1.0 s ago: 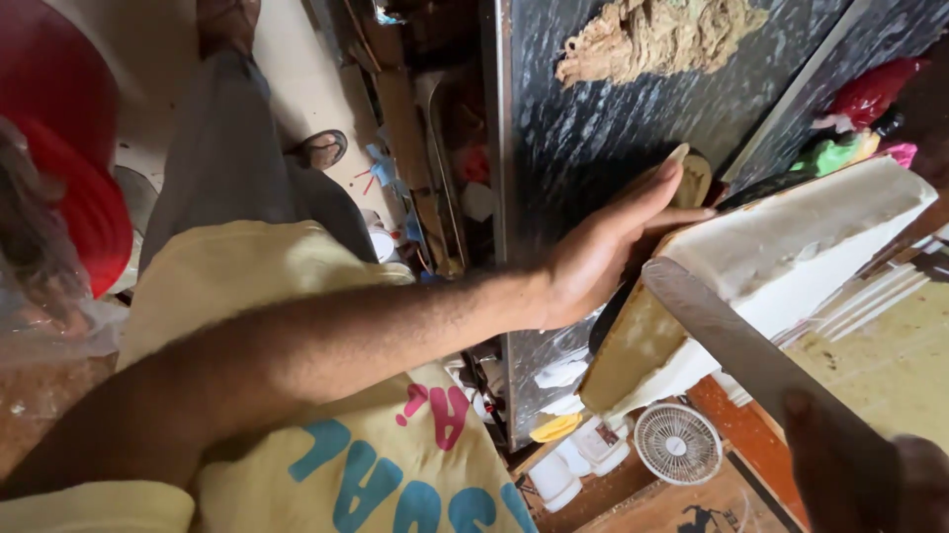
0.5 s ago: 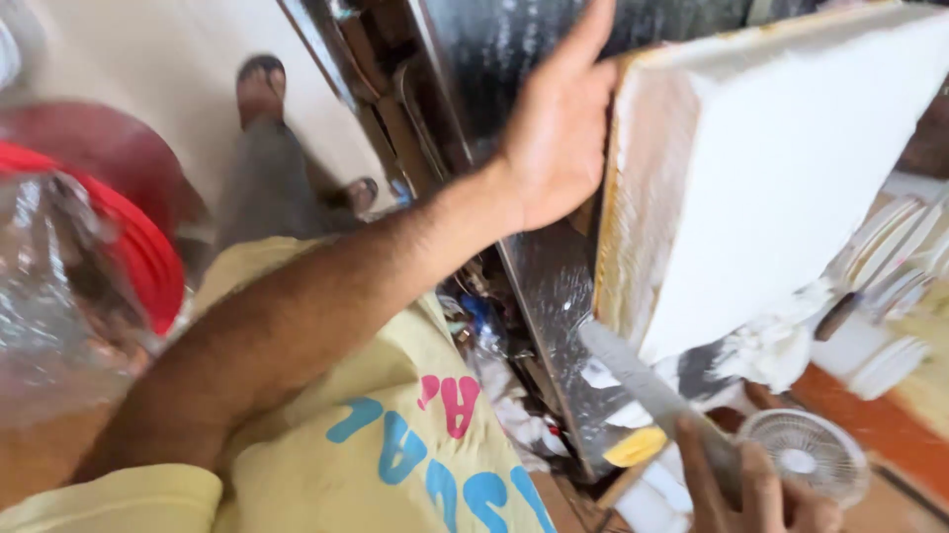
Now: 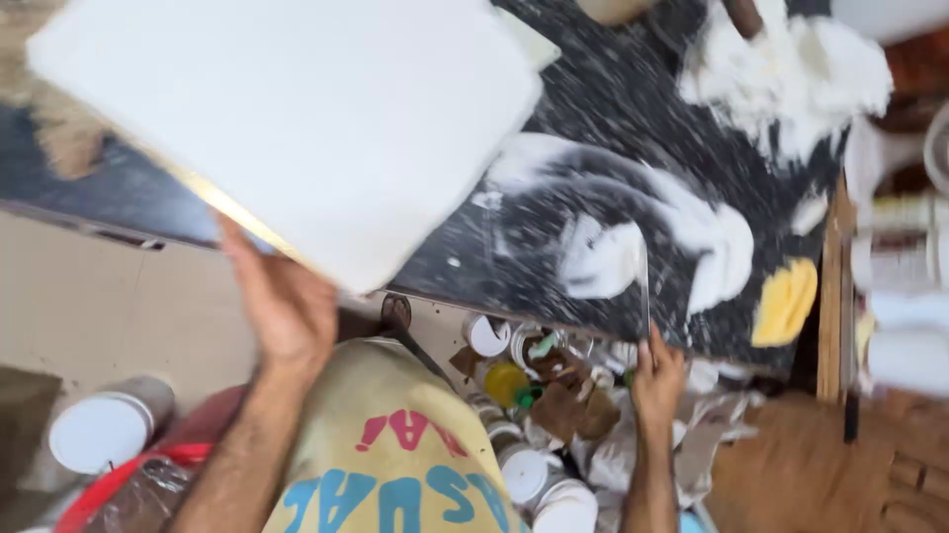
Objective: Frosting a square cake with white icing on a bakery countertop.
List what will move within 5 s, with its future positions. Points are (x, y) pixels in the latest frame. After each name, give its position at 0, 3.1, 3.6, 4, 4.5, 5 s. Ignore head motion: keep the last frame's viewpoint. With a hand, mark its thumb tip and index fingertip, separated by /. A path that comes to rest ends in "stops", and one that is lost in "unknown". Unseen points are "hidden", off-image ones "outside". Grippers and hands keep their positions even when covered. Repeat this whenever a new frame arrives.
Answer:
square white-frosted cake on gold board: (289, 118) (248, 161) (292, 136) (427, 82) (363, 57) (363, 57)
long metal icing spatula with dark handle: (645, 303) hidden hidden hidden (578, 307) (538, 262)
left hand: (217, 241)/(238, 183) (183, 156)/(240, 153) (184, 88)/(252, 55) (354, 228)/(363, 183) (463, 348)/(469, 277) (431, 318)/(451, 266)

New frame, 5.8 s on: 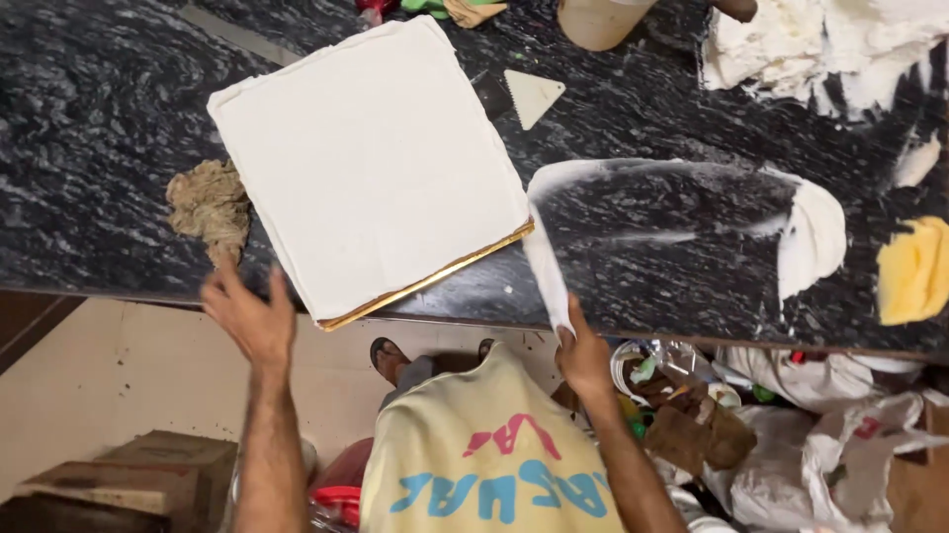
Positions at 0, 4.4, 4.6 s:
square white-frosted cake on gold board: (371, 170) (442, 176) (432, 148)
left hand: (279, 272)/(225, 254) (314, 295)/(341, 242) (328, 283)/(344, 255)

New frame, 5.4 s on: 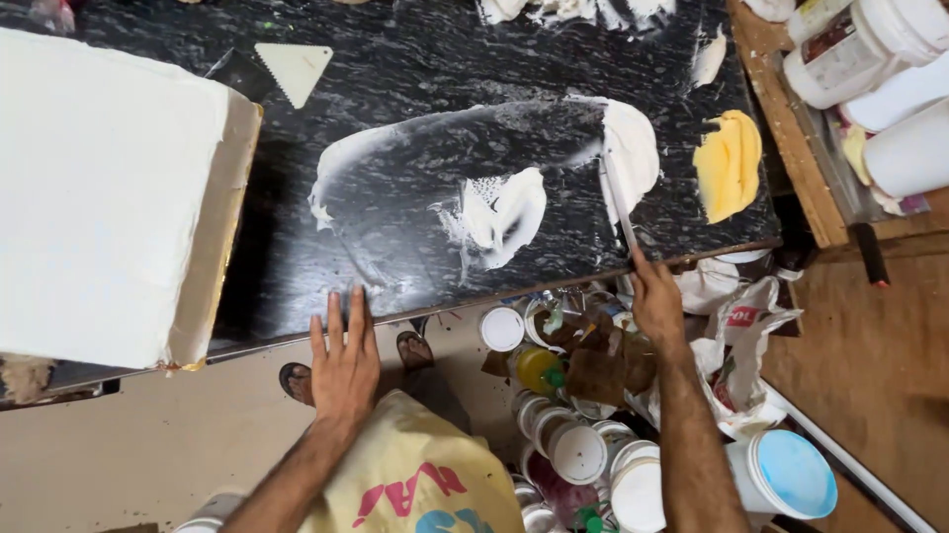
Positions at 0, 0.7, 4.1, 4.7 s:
square white-frosted cake on gold board: (104, 207) (106, 211) (265, 226) (234, 183)
long metal icing spatula with dark handle: (620, 210) (462, 306) hidden hidden
left hand: (360, 347)/(360, 304) (19, 393)/(83, 319) (132, 303)/(170, 246) (96, 297)/(142, 232)
right hand: (642, 277)/(642, 244) (480, 337)/(485, 306) unknown

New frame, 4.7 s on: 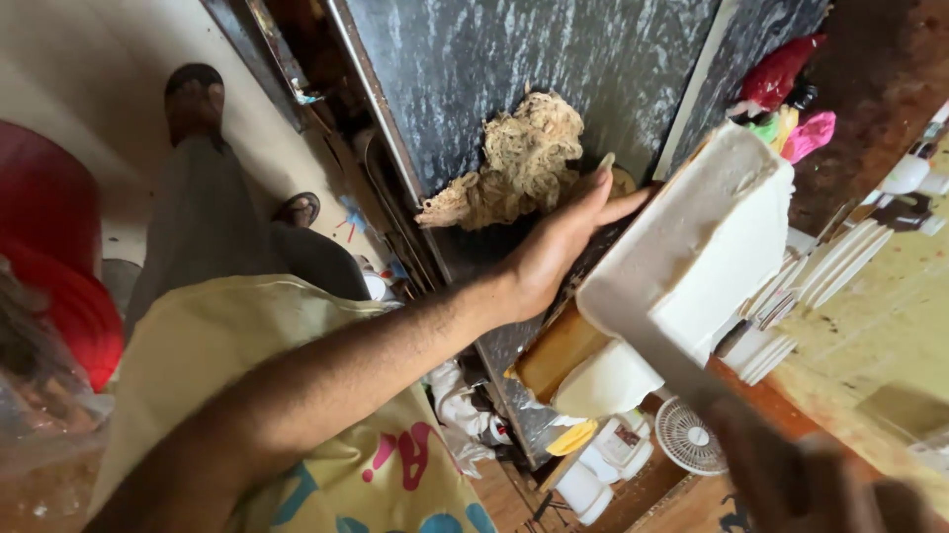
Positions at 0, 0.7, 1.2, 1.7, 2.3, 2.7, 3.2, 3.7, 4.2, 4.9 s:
square white-frosted cake on gold board: (675, 274) (656, 306) (610, 109) (610, 109) outside (628, 82) (598, 1) (640, 129) (643, 65) (661, 115)
long metal icing spatula with dark handle: hidden hidden (581, 440) (582, 446) (566, 385) (543, 356) (561, 402) (564, 382) (573, 374) (591, 411)
left hand: (598, 183)/(646, 198) (540, 395)/(596, 338) (553, 474)/(595, 430) (529, 392)/(569, 357) (485, 21)/outside (622, 176)/(656, 61) outside (680, 136)/(711, 56) (581, 176)/(641, 50) (535, 247)/(548, 235)

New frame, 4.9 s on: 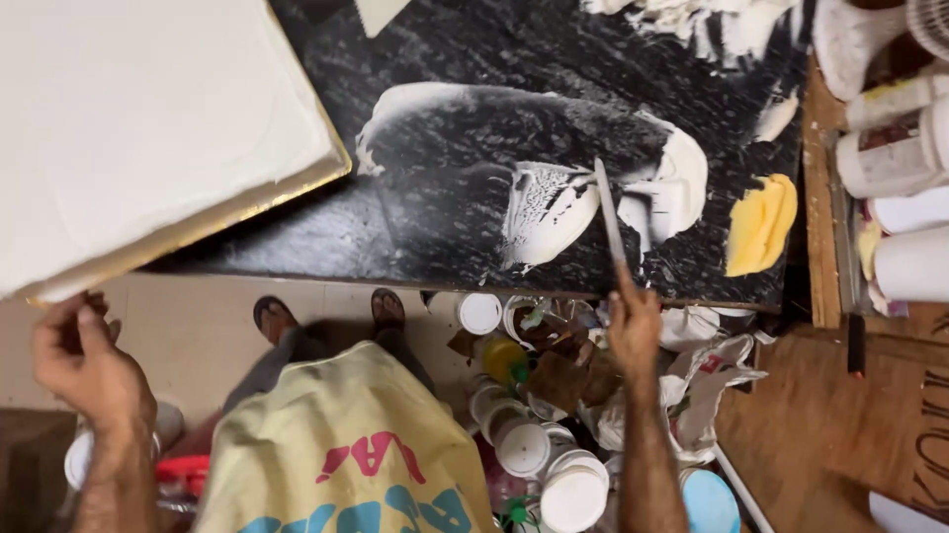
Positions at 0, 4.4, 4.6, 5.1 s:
square white-frosted cake on gold board: (133, 118) (43, 134) stops
long metal icing spatula with dark handle: (612, 234) (602, 241) (501, 258) (607, 249)
left hand: (93, 320)/(91, 306) (313, 370)/(267, 317) (380, 348)/(354, 295) (356, 328)/(360, 282)
right hand: (611, 295)/(620, 267) (558, 325)/(591, 283) (496, 332)/(508, 289) (585, 305)/(611, 287)

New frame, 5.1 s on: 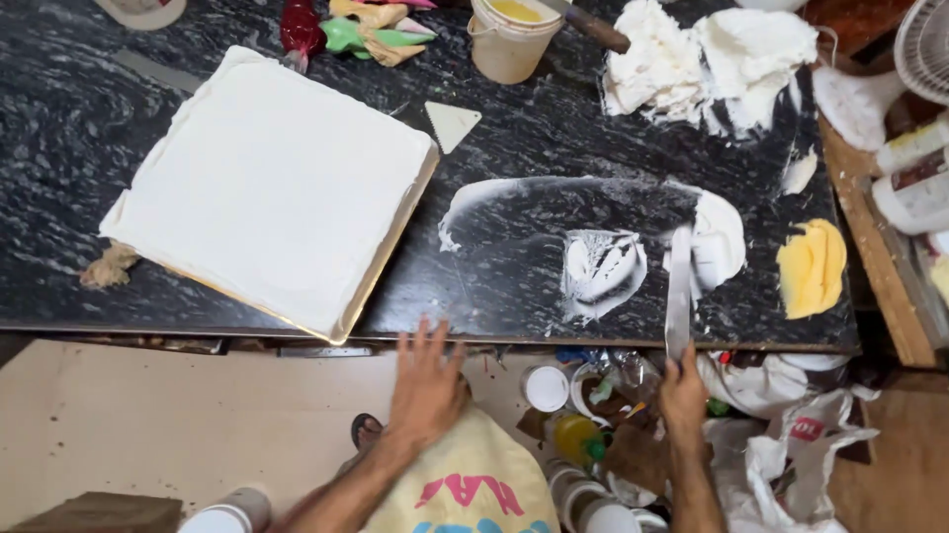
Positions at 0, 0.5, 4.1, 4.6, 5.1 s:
long metal icing spatula with dark handle: (678, 303) (574, 276) (663, 256) (543, 291) (411, 331)
crumpled beige rag: (108, 266) (108, 266) (108, 266) (245, 189) (171, 333)
left hand: (455, 389)/(457, 343) (289, 422)/(283, 406) (206, 364)/(184, 361) (305, 229)/(259, 177) (154, 329)/(215, 292)
right hand: (668, 361)/(690, 340) (578, 330)/(574, 333) (633, 334)/(615, 335) unknown

